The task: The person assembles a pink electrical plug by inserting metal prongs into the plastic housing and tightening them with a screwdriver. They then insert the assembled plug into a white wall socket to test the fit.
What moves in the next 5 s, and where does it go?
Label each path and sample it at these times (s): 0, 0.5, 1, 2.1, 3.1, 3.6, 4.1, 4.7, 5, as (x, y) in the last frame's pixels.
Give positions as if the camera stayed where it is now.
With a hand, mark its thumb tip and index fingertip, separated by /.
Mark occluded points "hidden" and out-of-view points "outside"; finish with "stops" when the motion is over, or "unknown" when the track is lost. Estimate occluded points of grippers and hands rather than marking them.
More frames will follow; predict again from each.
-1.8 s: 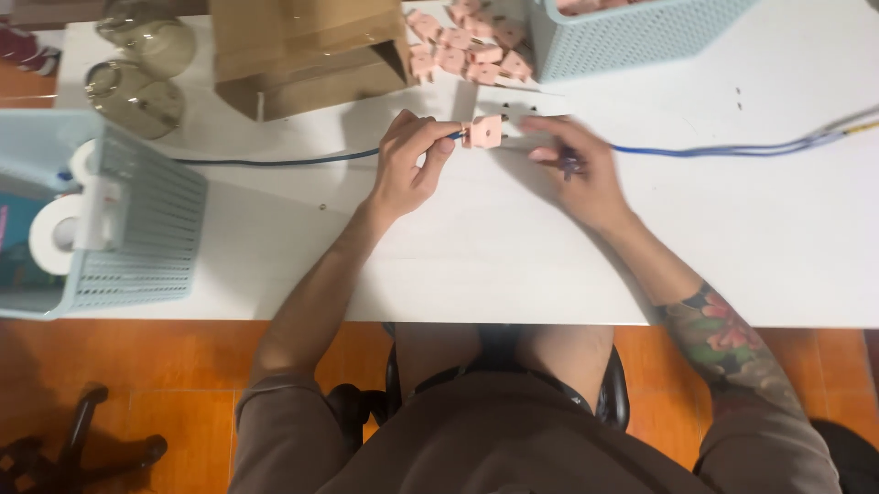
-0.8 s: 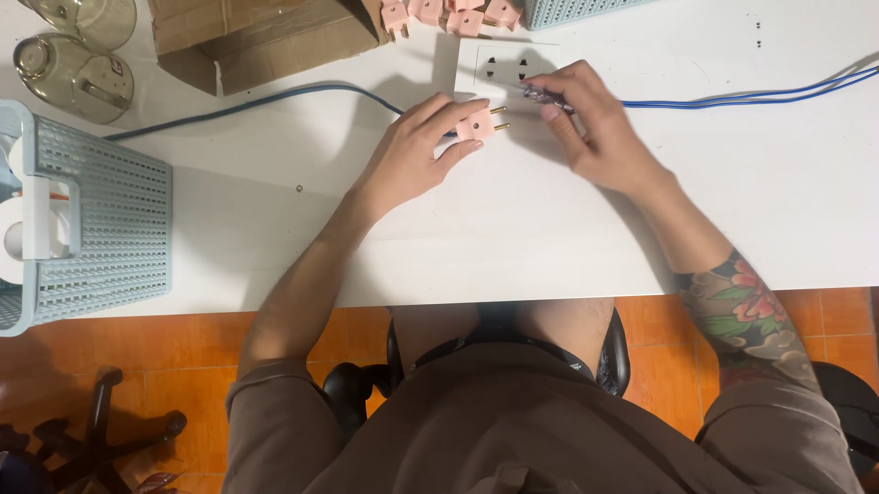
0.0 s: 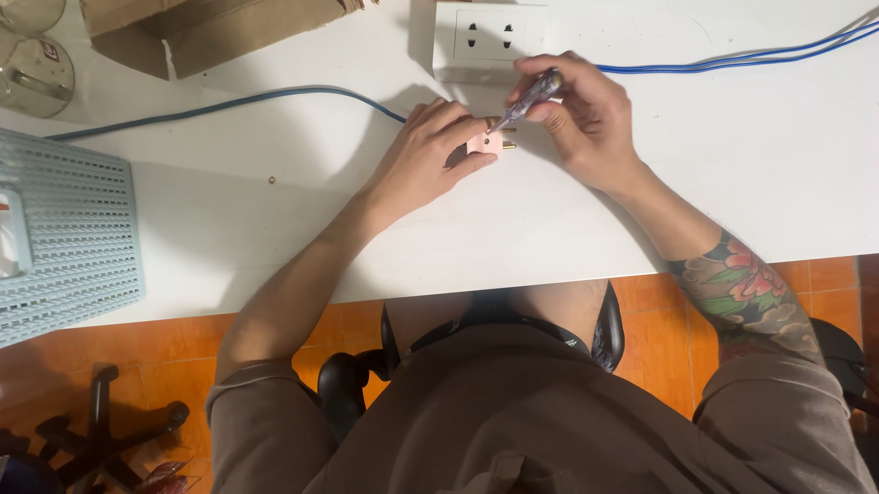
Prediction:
clear-handled screwdriver: (529, 99) (516, 117) (487, 117) (491, 126) (483, 128) (486, 131) (482, 137) (533, 86) (535, 120)
dark blue power cable: (275, 93) (270, 96) (250, 99) (241, 106) (234, 106) (234, 108) (233, 107) (243, 107) (247, 109)
left hand: (491, 157)/(491, 130) (493, 158)/(478, 142) (497, 158)/(476, 143) (490, 160)/(469, 143) (491, 162)/(472, 138) (493, 162)/(473, 141) (495, 162)/(475, 137) (491, 171)/(475, 119) (470, 165)/(452, 131)
right hand: (529, 104)/(522, 68) (510, 129)/(517, 98) (468, 136)/(468, 95) (501, 116)/(475, 98) (488, 132)/(473, 98) (490, 129)/(471, 100) (481, 146)/(473, 112) (545, 87)/(566, 39) (485, 152)/(491, 112)

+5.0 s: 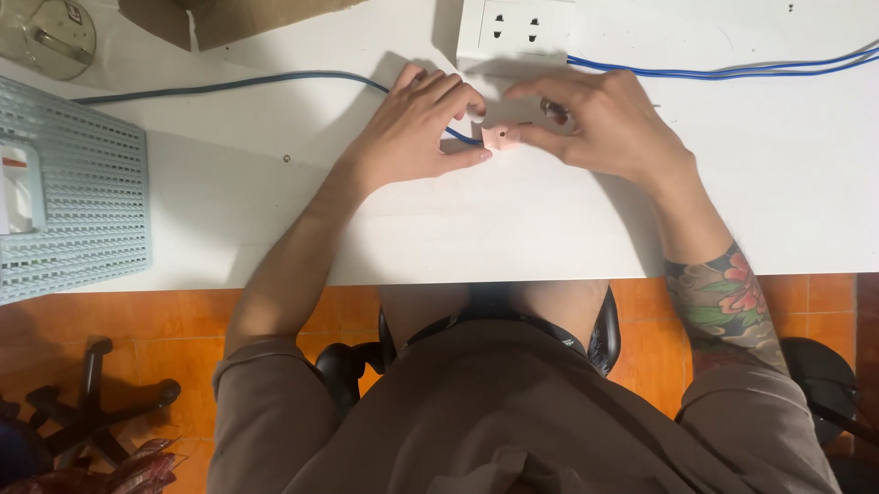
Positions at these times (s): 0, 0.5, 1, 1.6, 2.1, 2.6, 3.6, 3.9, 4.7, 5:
clear-handled screwdriver: (556, 111) (546, 123) (566, 99) (558, 106) (539, 122) (541, 121) (546, 108) (544, 105) (586, 70) (574, 78)
dark blue power cable: (268, 80) (275, 75) (276, 74) (280, 74) (284, 74) (285, 72) (289, 65) (288, 65) (281, 69) (281, 68)
pink plug housing half with ribbed interior: (500, 136) (498, 129) (522, 98) stops
pink plug housing cover half: hidden hidden (494, 130) (491, 135) (498, 138) (495, 142) (471, 189) stops
small pink plug insert: hidden hidden (508, 130) (507, 134) hidden hidden (486, 137) stops
brass plug prong: hidden hidden (518, 123) (516, 125) (516, 127) (511, 124) (508, 109) (504, 104) (503, 90) (498, 96)
left hand: (486, 154)/(471, 118) (489, 141)/(477, 129) (502, 143)/(483, 116) (495, 148)/(499, 124) (489, 131)/(489, 137) (487, 125)/(482, 131) (482, 108)/(485, 111) (492, 109)/(498, 103) (482, 100)/(491, 85) (485, 102)/(491, 92)
right hand: (504, 140)/(512, 100) (509, 142)/(512, 123) (528, 107)/(535, 85) (528, 142)/(524, 108) (508, 144)/(513, 127) (520, 132)/(516, 124) (513, 116)/(515, 108) (511, 110)/(521, 107) (612, 76)/(616, 38) (576, 87)/(591, 49)

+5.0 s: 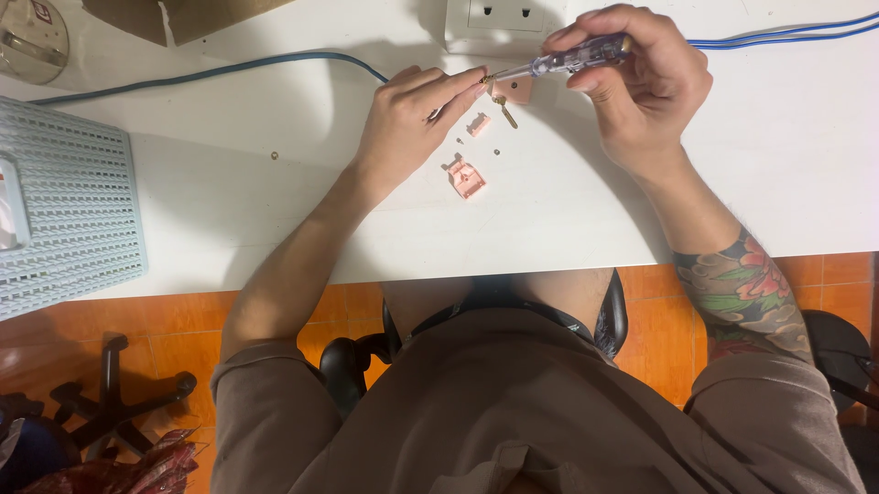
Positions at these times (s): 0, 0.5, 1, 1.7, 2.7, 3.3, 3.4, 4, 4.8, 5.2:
clear-handled screwdriver: (570, 59) (568, 59) (566, 57) (567, 59) (558, 67) (615, 58) (618, 60) (556, 102) (548, 86) (545, 76)
dark blue power cable: (257, 62) (256, 62) (257, 66) (259, 71) (259, 73) (259, 75) (260, 73) (239, 50) stops
brass plug prong: (490, 80) (488, 79) (490, 84) (505, 89) (501, 106) stops
left hand: (477, 86)/(482, 76) (475, 83)/(479, 76) (475, 85)/(481, 80) (482, 93)/(492, 83) (475, 89)/(491, 73) (462, 94)/(498, 50) (467, 93)/(497, 51) (448, 83)/(461, 62) (491, 92)/(499, 56) (494, 91)/(501, 64)
right hand: (573, 68)/(589, 25) (562, 65)/(597, 39) (595, 58)/outside (574, 72)/(584, 23) (506, 82)/(516, 63) (489, 100)/(499, 93) (492, 99)/(502, 94) (517, 102)/(509, 103) (514, 75)/(521, 62) (506, 75)/(511, 69)

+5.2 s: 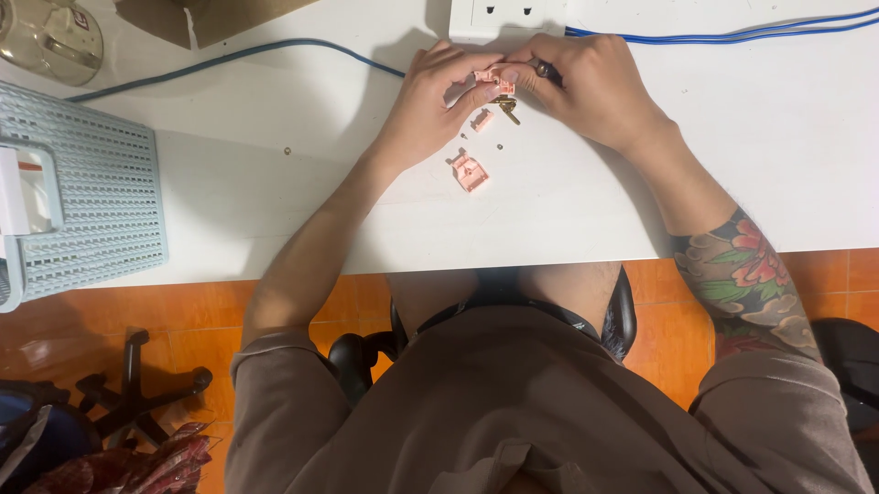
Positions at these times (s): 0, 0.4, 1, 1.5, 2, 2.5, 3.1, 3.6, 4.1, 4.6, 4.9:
clear-handled screwdriver: (547, 71) (561, 81) (540, 90) (547, 93) (561, 94) (551, 102) (543, 109) (539, 102) (552, 93) (547, 101) (547, 107)
pink plug housing half with ribbed interior: (496, 81) (472, 54) (470, 60) (468, 65) (470, 75) (484, 85) (487, 84) (486, 80) (487, 94) (480, 100) (481, 101)
left hand: (496, 87)/(504, 61) (471, 61)/(478, 46) (471, 62)/(475, 59) (467, 62)/(481, 57) (467, 75)/(483, 60) (479, 85)/(496, 76) (480, 83)/(497, 75) (479, 79)/(494, 69) (482, 91)/(501, 70) (494, 107)/(503, 86) (495, 99)/(501, 91)
right hand: (509, 71)/(514, 66) (525, 84)/(523, 78) (511, 89)/(515, 85) (515, 99)/(517, 93) (529, 101)/(543, 93) (521, 95)/(547, 92) (521, 87)/(548, 95) (512, 90)/(537, 89) (512, 90)/(519, 78) (507, 96)/(513, 83) (506, 96)/(518, 82)

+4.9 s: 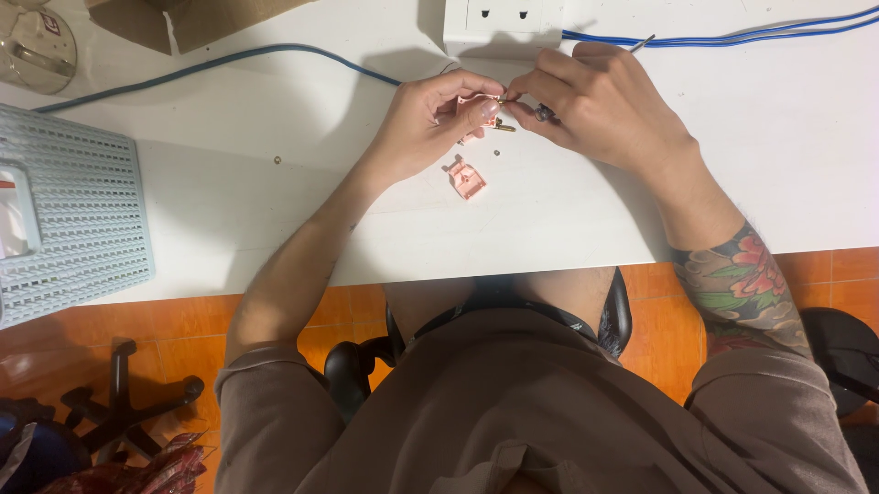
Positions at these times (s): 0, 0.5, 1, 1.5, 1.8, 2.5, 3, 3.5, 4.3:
pink plug housing half with ribbed interior: (481, 110) (474, 89) (470, 78) (475, 84) (476, 93) (468, 80) (463, 79) (464, 83) (470, 91)
brass plug prong: (501, 100) (487, 74) (482, 61) (489, 65) (493, 73) (483, 61) (477, 58) (480, 63) (489, 71)
brass plug prong: (504, 128) (504, 128) (502, 126) (505, 119) (504, 118) (497, 102) (501, 118) (507, 119) (493, 100)
left hand: (494, 106)/(500, 98) (470, 74)/(488, 63) (464, 70)/(483, 53) (489, 103)/(487, 52) (490, 116)/(493, 55) (486, 102)/(485, 46) (482, 97)/(480, 46) (479, 102)/(482, 51) (486, 116)/(489, 55)
right hand: (505, 102)/(516, 88) (515, 98)/(530, 75) (516, 130)/(520, 115) (524, 121)/(524, 110) (513, 120)/(522, 109) (506, 106)/(503, 94) (518, 117)/(524, 110) (521, 120)/(522, 111) (502, 105)/(494, 92)

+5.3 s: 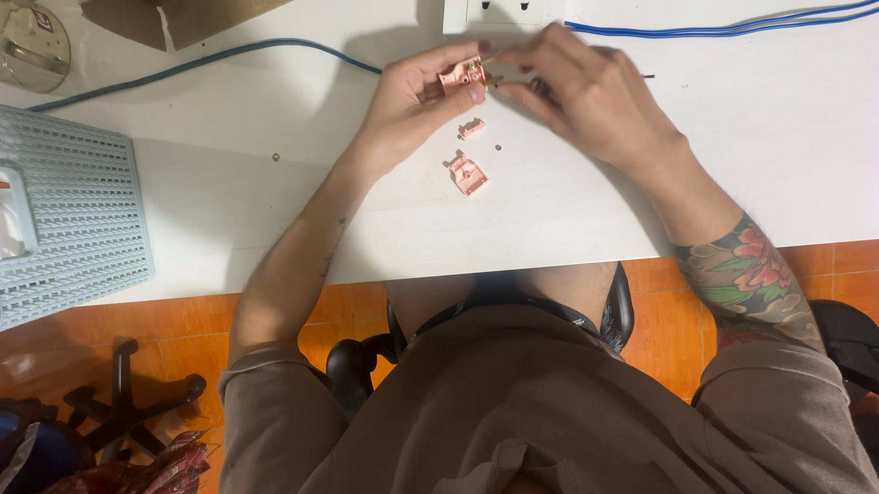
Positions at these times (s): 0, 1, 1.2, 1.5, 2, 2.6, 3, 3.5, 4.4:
clear-handled screwdriver: (544, 89) (545, 91) (544, 101) (636, 86) (642, 84) (638, 85) (634, 91) (640, 102) hidden
pink plug housing half with ribbed interior: (463, 77) (467, 79) (466, 80) (469, 78) (473, 89) (480, 97) (474, 94) (481, 78) (472, 52)
small pink plug insert: (472, 129) (484, 70) (483, 71) (483, 72) (488, 86) (488, 90) (477, 85) (495, 64) (482, 47)
brass plug prong: (482, 63) (500, 59) (499, 57) (498, 60) hidden hidden hidden (507, 46) (490, 24)
brass plug prong: (496, 82) hidden hidden hidden hidden (507, 91) hidden hidden (502, 41)
left hand: (481, 92)/(480, 48) (481, 84)/(490, 44) (481, 83)/(496, 42) (482, 75)/(495, 48) (489, 85)/(506, 56) (483, 81)/(501, 58) (482, 93)/(499, 55) (484, 88)/(492, 41) (469, 64)/(480, 17)
right hand: (500, 91)/(506, 61) (490, 91)/(492, 77) (487, 91)/(497, 74) (483, 90)/(495, 79) (494, 99)/(494, 66) (482, 97)/(496, 73) (483, 82)/(505, 80) (497, 65)/(513, 57) (493, 80)/(511, 63)

